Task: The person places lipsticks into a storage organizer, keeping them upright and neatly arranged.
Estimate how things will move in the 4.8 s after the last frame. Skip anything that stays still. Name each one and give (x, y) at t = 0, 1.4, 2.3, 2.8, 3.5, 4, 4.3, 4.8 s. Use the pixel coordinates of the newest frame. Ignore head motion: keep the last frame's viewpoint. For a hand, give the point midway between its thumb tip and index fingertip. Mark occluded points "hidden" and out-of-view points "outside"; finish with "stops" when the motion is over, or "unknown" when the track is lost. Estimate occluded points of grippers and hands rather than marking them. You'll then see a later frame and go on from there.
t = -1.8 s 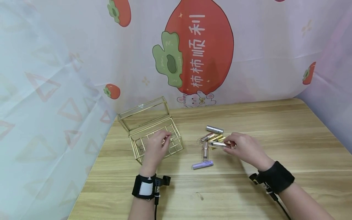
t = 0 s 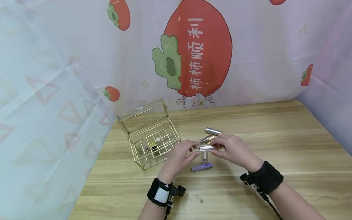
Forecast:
rose-gold lipstick with clear cap: (205, 148) (194, 144) (174, 141) (161, 139) (151, 143) (153, 146) (153, 147) (152, 149)
left hand: (198, 150) (190, 144) (170, 138) (157, 135) (146, 138) (149, 141) (150, 143) (152, 147)
right hand: (209, 151) (215, 150) (231, 148) (237, 149) (241, 156) stops

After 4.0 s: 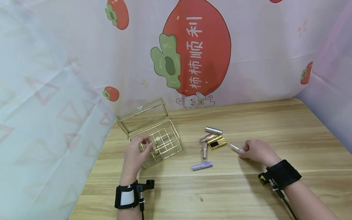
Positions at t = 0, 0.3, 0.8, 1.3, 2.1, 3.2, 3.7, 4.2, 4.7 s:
rose-gold lipstick with clear cap: (152, 145) (153, 147) (152, 149) (152, 151) (155, 152) hidden hidden (156, 154) (156, 154)
silver lipstick with clear cap: (237, 149) (237, 148) (237, 148) (237, 148) (237, 147) (226, 142) (220, 140) (211, 143) (208, 145)
left hand: (148, 141) (150, 143) (152, 146) (153, 147) (152, 145) (167, 145) (175, 146) (190, 146) (199, 145)
right hand: (241, 156) (241, 156) (241, 156) (241, 156) (240, 153) (228, 146) (221, 145) (213, 148) (210, 149)

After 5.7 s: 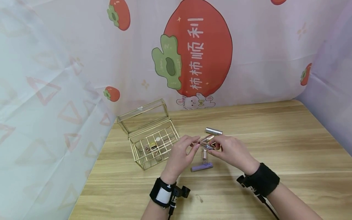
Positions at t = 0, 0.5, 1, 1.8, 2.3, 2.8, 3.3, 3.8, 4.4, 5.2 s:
silver lipstick with clear cap: (204, 145) (203, 146) (194, 146) (179, 138) (168, 135) (164, 137) (161, 140) (160, 142) (160, 145) (159, 148)
left hand: (198, 142) (198, 142) (190, 138) (174, 131) (165, 129) (159, 130) (157, 132) (158, 135) (159, 139) (160, 144)
right hand: (207, 150) (205, 153) (206, 156) (206, 164) (207, 167) stops

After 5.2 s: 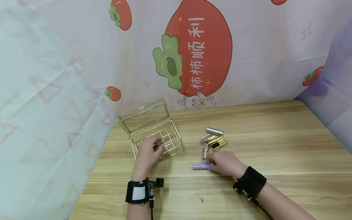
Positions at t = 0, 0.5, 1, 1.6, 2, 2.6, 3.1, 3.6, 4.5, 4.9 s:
purple lipstick: (203, 166) (203, 166) (203, 166) (202, 163) (203, 157) (201, 151) (199, 149) stops
left hand: (160, 143) (161, 144) (161, 144) (160, 142) (164, 142) (175, 144) (186, 148) (190, 150) (190, 147) (189, 146)
right hand: (207, 169) (207, 169) (208, 169) (206, 165) (207, 160) (206, 154) (203, 151) stops

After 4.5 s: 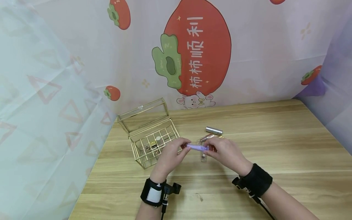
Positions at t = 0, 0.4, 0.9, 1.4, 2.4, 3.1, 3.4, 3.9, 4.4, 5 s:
purple lipstick: (197, 147) (197, 147) (186, 147) (175, 145) (154, 142) (147, 144) (145, 144) (145, 146) (147, 147) (148, 149)
left hand: (189, 146) (188, 145) (181, 142) (171, 139) (148, 137) (140, 138) (139, 139) (140, 141) (142, 143) (144, 145)
right hand: (202, 151) (202, 153) (207, 151) (214, 148) (221, 144) stops

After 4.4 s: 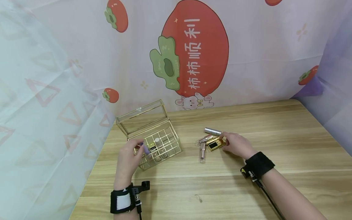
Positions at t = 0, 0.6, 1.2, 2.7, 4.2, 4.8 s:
purple lipstick: (145, 149) (146, 151) (147, 154) hidden (147, 156) (147, 156)
square gold lipstick with black panel: (217, 144) (217, 143) (217, 143) (213, 141) (203, 142) (201, 143)
left hand: (140, 144) (143, 147) (145, 150) (152, 143) (188, 143) (194, 144)
right hand: (219, 145) (219, 144) (219, 144) (217, 143) (207, 143) (206, 144)

